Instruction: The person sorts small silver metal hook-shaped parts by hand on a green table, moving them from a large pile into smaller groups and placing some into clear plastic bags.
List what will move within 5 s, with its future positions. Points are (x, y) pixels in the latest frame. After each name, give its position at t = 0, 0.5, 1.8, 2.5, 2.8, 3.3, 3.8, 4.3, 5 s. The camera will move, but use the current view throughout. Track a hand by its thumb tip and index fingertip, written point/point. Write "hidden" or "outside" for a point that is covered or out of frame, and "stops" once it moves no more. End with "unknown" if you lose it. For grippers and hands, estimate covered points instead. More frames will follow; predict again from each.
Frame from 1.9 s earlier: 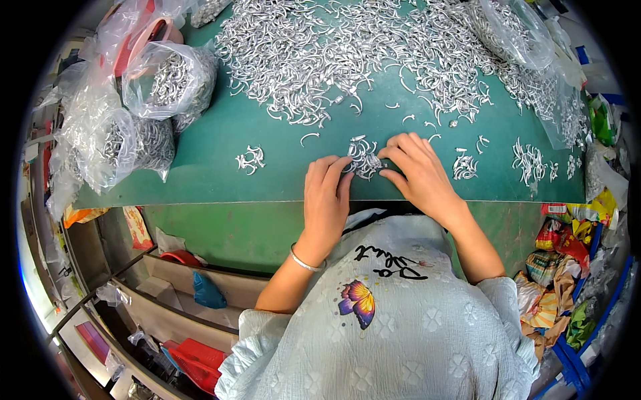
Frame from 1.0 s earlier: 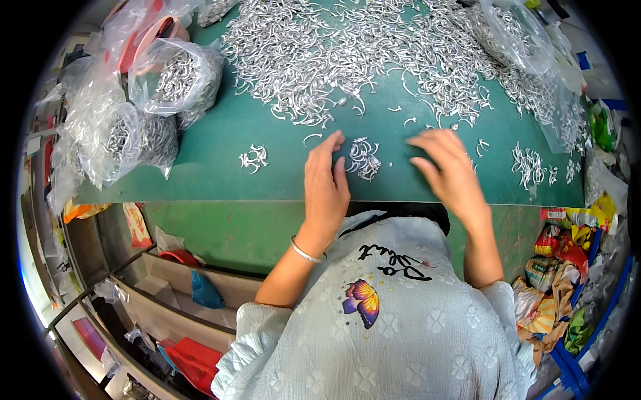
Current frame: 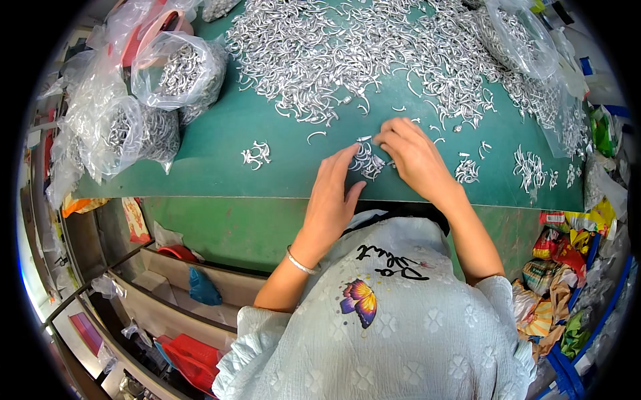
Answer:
small bunch of silver metal hooks: (368, 161) (382, 157) (329, 169) (320, 169) (314, 166) (296, 156) (271, 143) (231, 130) (226, 147)
left hand: (356, 183)/(353, 145) (390, 170)/(393, 147) (344, 180)/(321, 149) (331, 176)/(312, 153) (333, 180)/(307, 151) (310, 158)/(305, 152) (299, 140)/(290, 136) (243, 129)/(242, 118) (321, 160)/(316, 142)
right hand: (389, 147)/(384, 138) (415, 151)/(411, 141) (362, 160)/(358, 152) (336, 167)/(334, 156) (342, 163)/(339, 154) (326, 139)/(322, 129) (324, 137)/(313, 116) (331, 146)/(321, 121) (365, 122)/(348, 112)

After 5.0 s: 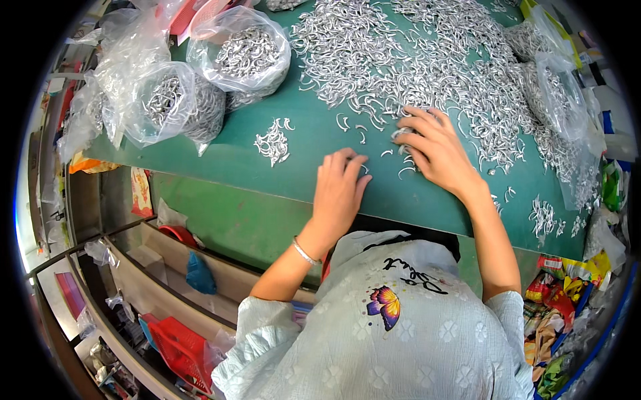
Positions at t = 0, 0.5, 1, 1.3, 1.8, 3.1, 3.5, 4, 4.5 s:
small bunch of silver metal hooks: (273, 142) hidden hidden hidden (296, 199) hidden hidden hidden hidden
left hand: (365, 176)/(365, 158) (305, 139)/(293, 116) (253, 201)/(240, 188) (267, 197)/(257, 183) (268, 188)/(256, 169) (407, 141)/(416, 101) (387, 134)/(398, 113) (348, 84)/(352, 70) (357, 154)/(365, 135)
right hand: (412, 149)/(400, 137) (353, 152)/(340, 128) (269, 168)/(266, 151) (269, 200)/(264, 196) (279, 178)/(266, 187) (407, 127)/(414, 93) (414, 147)/(416, 124) (445, 119)/(448, 97) (431, 146)/(429, 130)

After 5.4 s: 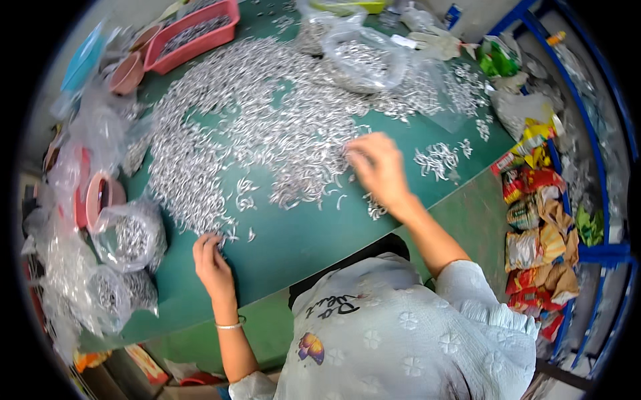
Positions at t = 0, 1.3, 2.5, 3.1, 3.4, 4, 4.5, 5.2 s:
left hand: (215, 243)/(219, 235) (242, 199)/(236, 179) (244, 123)/(244, 114) (242, 133)/(242, 126) (241, 137)/(242, 129) (245, 141)/(245, 136) (213, 129)/(213, 127) (209, 129)/(203, 129)
right hand: (356, 157)/(353, 149) (259, 155)/(256, 146) (297, 116)/(291, 104) (282, 124)/(278, 117) (288, 117)/(283, 114) (274, 121)/(275, 116) (303, 67)/(294, 74) (241, 97)/(242, 93)

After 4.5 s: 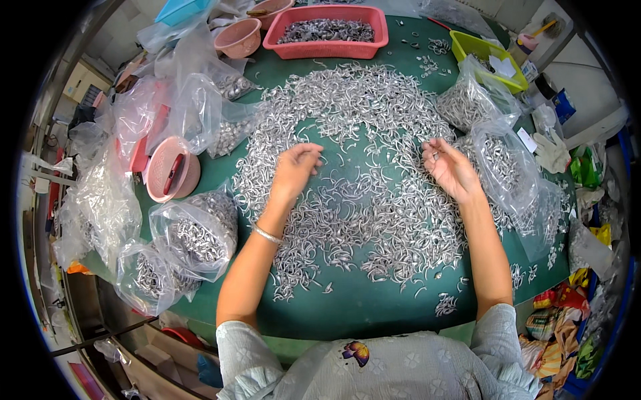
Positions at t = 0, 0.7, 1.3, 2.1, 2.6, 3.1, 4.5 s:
few small silver metal pieces: hidden hidden hidden (321, 231) (311, 254) (314, 259) (370, 279)
left hand: (320, 156)/(320, 153) (312, 148)/(306, 145) (327, 167)/(353, 170) (325, 225)/(332, 203) (315, 244)/(314, 222) (314, 249)/(312, 229) (367, 259)/(384, 250)
right hand: (437, 139)/(425, 140) (359, 132)/(361, 128) (340, 180)/(340, 179) (345, 210)/(335, 187) (392, 178)/(398, 156) (345, 246)/(350, 208) (388, 261)/(390, 253)

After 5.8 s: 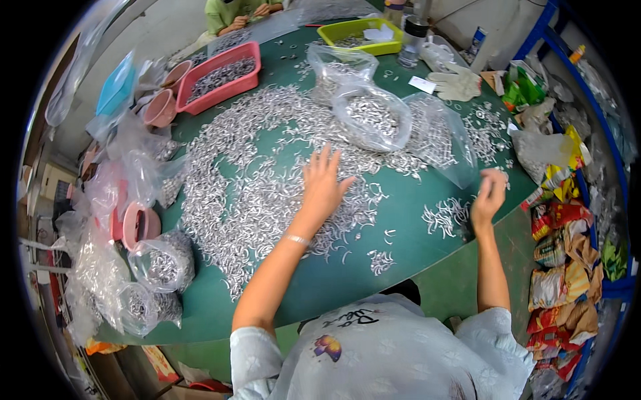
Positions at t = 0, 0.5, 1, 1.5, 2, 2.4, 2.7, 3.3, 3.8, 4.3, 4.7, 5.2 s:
small cluster of curved silver hooks: hidden hidden hidden hidden hidden (289, 282) (285, 282) (278, 292) (281, 294) (273, 301) (273, 301) hidden
left hand: (347, 181)/(336, 153) (311, 193)/(311, 171) (268, 202)/(262, 188) (274, 200)/(269, 181) (304, 282)/(305, 262) (294, 299)/(288, 284) (297, 291)/(295, 279) (286, 296)/(275, 283) (292, 297)/(280, 285) (284, 306)/(269, 292) (276, 310)/(260, 294) (285, 316)/(279, 305)
right hand: (482, 177)/(481, 169) (327, 215)/(325, 187) (317, 252)/(307, 232) (336, 215)/(330, 201) (336, 224)/(327, 207) (322, 272)/(310, 265) (341, 229)/(337, 223) (309, 263)/(305, 258) (295, 270)/(286, 261) (301, 274)/(293, 267) (294, 298)/(284, 287) (338, 289)/(334, 284)

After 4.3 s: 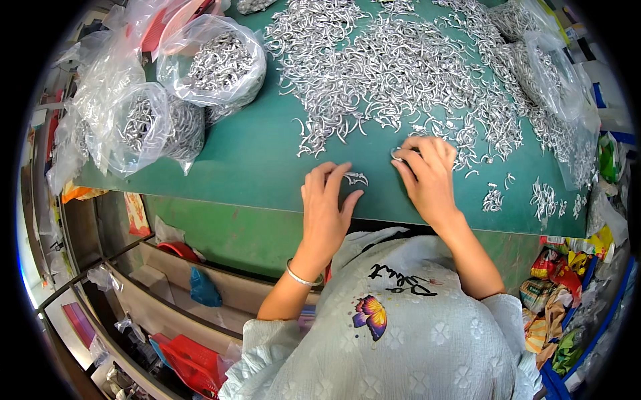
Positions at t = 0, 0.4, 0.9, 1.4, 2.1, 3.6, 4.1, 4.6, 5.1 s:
left hand: (356, 193)/(350, 166) (345, 194)/(340, 163) (352, 206)/(357, 188) (440, 192)/(455, 179) (487, 185)/(495, 180) (360, 180)/(363, 161) (364, 187)/(371, 174) (367, 188)/(375, 174) (363, 183)/(371, 171)
right hand: (399, 163)/(400, 150) (380, 189)/(379, 168) (428, 203)/(430, 195) (510, 183)/(513, 174) (511, 178)/(518, 172) (398, 163)/(408, 136) (434, 124)/(440, 117) (404, 129)/(408, 125) (572, 193)/(571, 194)

